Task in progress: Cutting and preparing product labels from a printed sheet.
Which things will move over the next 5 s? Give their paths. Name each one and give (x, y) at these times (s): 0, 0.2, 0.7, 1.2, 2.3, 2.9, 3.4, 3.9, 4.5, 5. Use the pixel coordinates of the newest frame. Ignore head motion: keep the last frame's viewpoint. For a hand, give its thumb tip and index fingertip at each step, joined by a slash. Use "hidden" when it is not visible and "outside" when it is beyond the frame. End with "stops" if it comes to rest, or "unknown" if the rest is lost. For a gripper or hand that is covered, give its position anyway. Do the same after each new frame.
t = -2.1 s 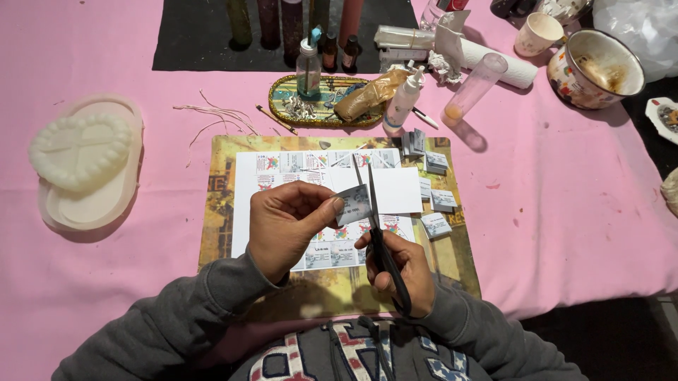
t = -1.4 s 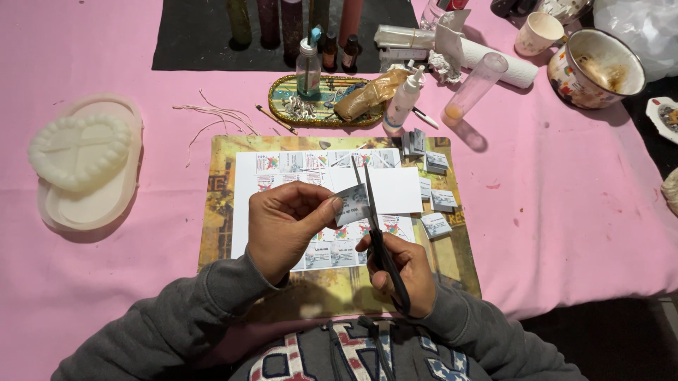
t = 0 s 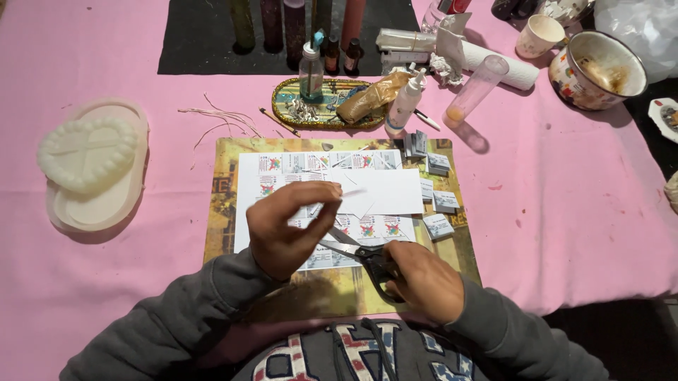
small folded paper label: (352, 194) (357, 206) (357, 189) (348, 192) (344, 183) (344, 182) (349, 191) (352, 201) (353, 216) (356, 186)
small folded paper label: (438, 164) (438, 164) (438, 164) hidden (410, 188) (375, 213) (387, 198) (388, 186) (373, 208) (365, 190)
left hand: (332, 202)/(331, 193) (342, 223)/(344, 217) (349, 217)/(353, 190) (353, 216)/(342, 178) (349, 211)/(330, 165) (345, 210)/(327, 166) (330, 187)/(345, 185) (338, 184)/(348, 198) (355, 194)/(347, 211) (344, 187)/(354, 182)
right hand: (388, 286)/(392, 258) (392, 249)/(388, 237) (375, 190)/(373, 168) (419, 161)/(419, 153) (422, 203)/(417, 199) (393, 228)/(391, 218) (393, 201)/(391, 177) (401, 179)/(390, 160) (403, 216)/(391, 218) (391, 204)/(374, 201)

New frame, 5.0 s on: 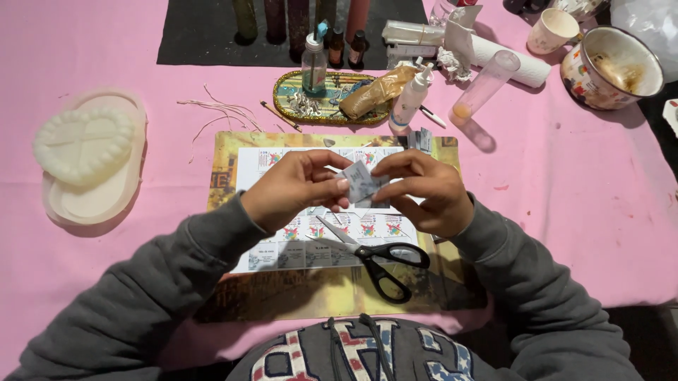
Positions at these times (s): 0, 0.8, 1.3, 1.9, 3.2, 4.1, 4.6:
small folded paper label: (358, 183) (358, 190) (367, 201) (363, 226) hidden hidden hidden
small folded paper label: (368, 187) (362, 192) (368, 201) (365, 226) hidden hidden hidden
two-row strip of printed labels: (361, 170) (361, 170) (361, 170) (361, 170) (373, 185) (405, 188) (339, 128)
left hand: (346, 184)/(356, 179) (345, 196)/(355, 166) (367, 232)/(361, 178) (353, 219)/(370, 214) (336, 207)/(344, 162) (320, 227)/(324, 175) (309, 165)/(305, 149)
right hand: (394, 202)/(377, 199) (385, 196)/(377, 181) (381, 192)/(377, 181) (374, 246)/(378, 213) (409, 198)/(409, 157) (446, 175)/(438, 176) (444, 156)/(438, 152)

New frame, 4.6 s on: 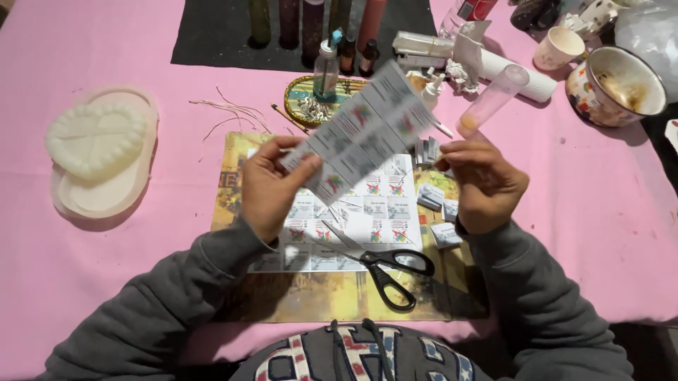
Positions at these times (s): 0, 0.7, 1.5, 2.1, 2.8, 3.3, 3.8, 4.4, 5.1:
black-handled scissors: (370, 259) (370, 258) (395, 231) (380, 208) (463, 133) (460, 133) (362, 221) (364, 217) (363, 215)
two-row strip of printed labels: (358, 132) (343, 126) (352, 131) (342, 114) (394, 156) (378, 144) (321, 92) (349, 110) (355, 115)
left hand: (320, 168)/(316, 153) (295, 132)/(288, 114) (295, 138)/(288, 126) (289, 133)/(279, 123) (348, 203)/(344, 171) (344, 201)/(356, 166) (316, 158)/(300, 108) (336, 178)/(325, 126) (341, 185)/(333, 137)
right hand: (454, 165)/(449, 161) (395, 285)/(389, 255) (403, 259)/(388, 232) (393, 228)/(364, 215) (413, 169)/(429, 133) (422, 166)/(429, 142) (371, 257)/(340, 224) (374, 255)/(343, 229) (369, 253)/(343, 226)

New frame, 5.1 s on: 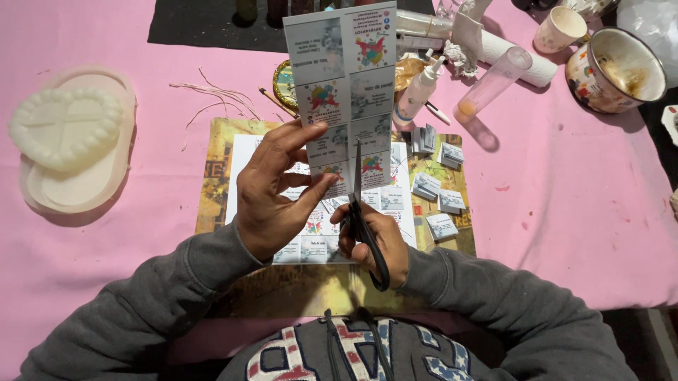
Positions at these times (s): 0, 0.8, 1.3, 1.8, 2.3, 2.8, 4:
two-row strip of printed labels: (347, 106) (347, 105) (346, 105) (345, 104) (344, 104) (339, 99) (334, 97)
left hand: (333, 179)/(323, 127) (333, 179)/(322, 126) (333, 179)/(322, 126) (333, 179)/(321, 126) (332, 178)/(320, 125) (329, 175)/(316, 121) (326, 174)/(310, 119)

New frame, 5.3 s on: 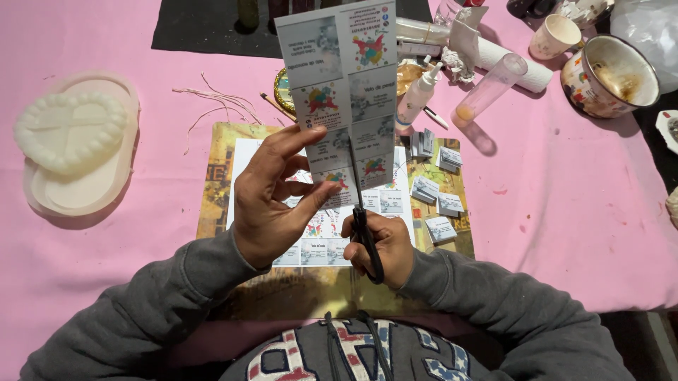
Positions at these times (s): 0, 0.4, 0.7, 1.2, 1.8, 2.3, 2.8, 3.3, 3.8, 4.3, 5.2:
black-handled scissors: (359, 212) (361, 213) (362, 215) (362, 218) (362, 221) (357, 222) (364, 249) (364, 257) (364, 251) (362, 227) (362, 224)
two-row strip of printed labels: (345, 106) (350, 109) (352, 114) (354, 117) (352, 121) (334, 129) (329, 140) (334, 146) (332, 140) (335, 145) (340, 151)
left hand: (331, 188)/(322, 131) (334, 192)/(326, 134) (336, 195)/(328, 138) (338, 199)/(330, 141) (339, 201)/(330, 143) (333, 196)/(318, 139) (317, 179)/(315, 150) (327, 186)/(320, 157) (322, 183)/(315, 150) (318, 181)/(316, 149) (324, 186)/(323, 153)
right hand: (348, 249)/(346, 238) (352, 250)/(346, 238) (353, 250)/(347, 239) (351, 252)/(347, 238) (343, 255)/(351, 243) (343, 262)/(346, 247) (353, 265)/(345, 257) (346, 268)/(341, 255) (347, 268)/(346, 258) (356, 264)/(348, 257) (355, 260)/(352, 262)

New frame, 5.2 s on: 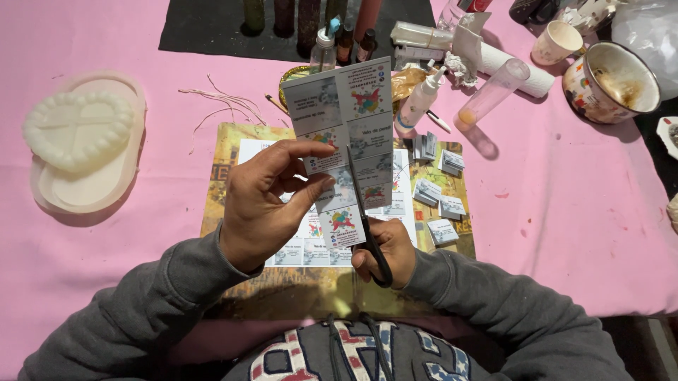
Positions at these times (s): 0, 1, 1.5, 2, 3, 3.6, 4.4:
black-handled scissors: (366, 224) (369, 225) (366, 222) (372, 221) (373, 222) (376, 220) (379, 220)
two-row strip of printed labels: (345, 150) (347, 153) (347, 153) (361, 168) (365, 172) (371, 179) (376, 190)
left hand: (329, 185)/(329, 152) (333, 190)/(334, 148) (330, 186)/(331, 135) (343, 200)/(346, 151) (347, 205)/(353, 157) (349, 211)/(359, 164) (354, 216)/(365, 171)
right hand: (358, 260)/(355, 262) (350, 255)/(346, 246) (350, 248)/(342, 246) (349, 243)/(344, 241) (347, 244)/(342, 232) (349, 245)/(345, 229) (350, 245)/(345, 222)

